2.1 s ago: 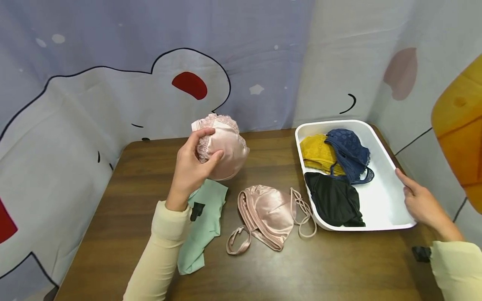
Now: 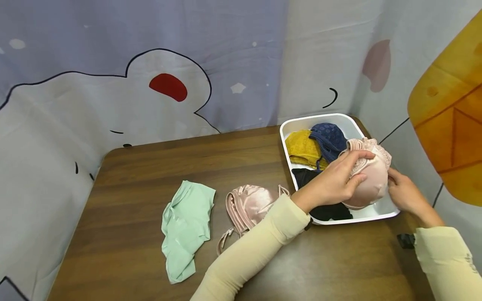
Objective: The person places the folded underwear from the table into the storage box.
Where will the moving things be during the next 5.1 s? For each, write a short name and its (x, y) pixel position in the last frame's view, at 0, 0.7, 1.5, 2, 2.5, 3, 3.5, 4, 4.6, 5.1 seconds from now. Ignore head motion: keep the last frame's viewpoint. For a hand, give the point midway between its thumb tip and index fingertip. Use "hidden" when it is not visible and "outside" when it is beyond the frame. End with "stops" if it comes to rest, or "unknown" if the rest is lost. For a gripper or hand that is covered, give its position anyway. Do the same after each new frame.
pale pink lace-trimmed bra: (367, 174) (351, 191) (346, 191) stops
mint green underwear: (187, 227) (187, 227) (187, 227) (187, 227) (187, 227) (187, 227) (187, 227) (187, 227) (177, 228) (171, 219)
left hand: (364, 166) (342, 182) (327, 169) (308, 163) (282, 166) (237, 173) (194, 188) (173, 207) (180, 208) (174, 200)

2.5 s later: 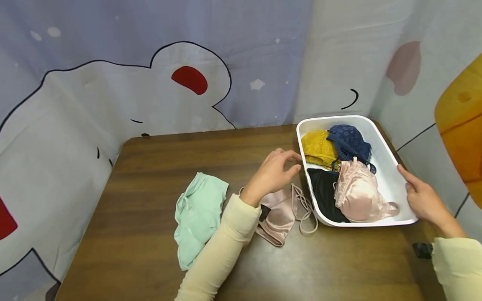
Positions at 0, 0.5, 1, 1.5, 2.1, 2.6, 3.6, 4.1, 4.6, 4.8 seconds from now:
mint green underwear: (199, 217) (199, 217) (199, 217) (199, 217) (199, 213) (198, 203) (202, 147) (231, 134) (256, 118) (264, 115)
left hand: (298, 164) (253, 168) (209, 181) (187, 197) (193, 199) (188, 191) (181, 152) (203, 138) (229, 120) (238, 115)

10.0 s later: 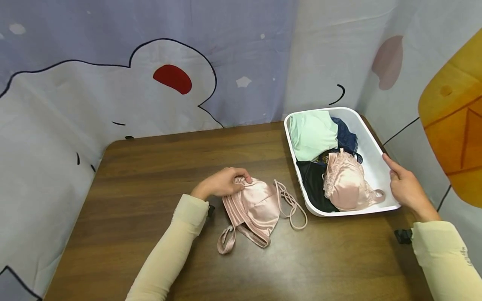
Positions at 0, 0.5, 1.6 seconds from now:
pink satin bra with long straps: (253, 207) (248, 182) hidden
left hand: (244, 184) (233, 164) unknown

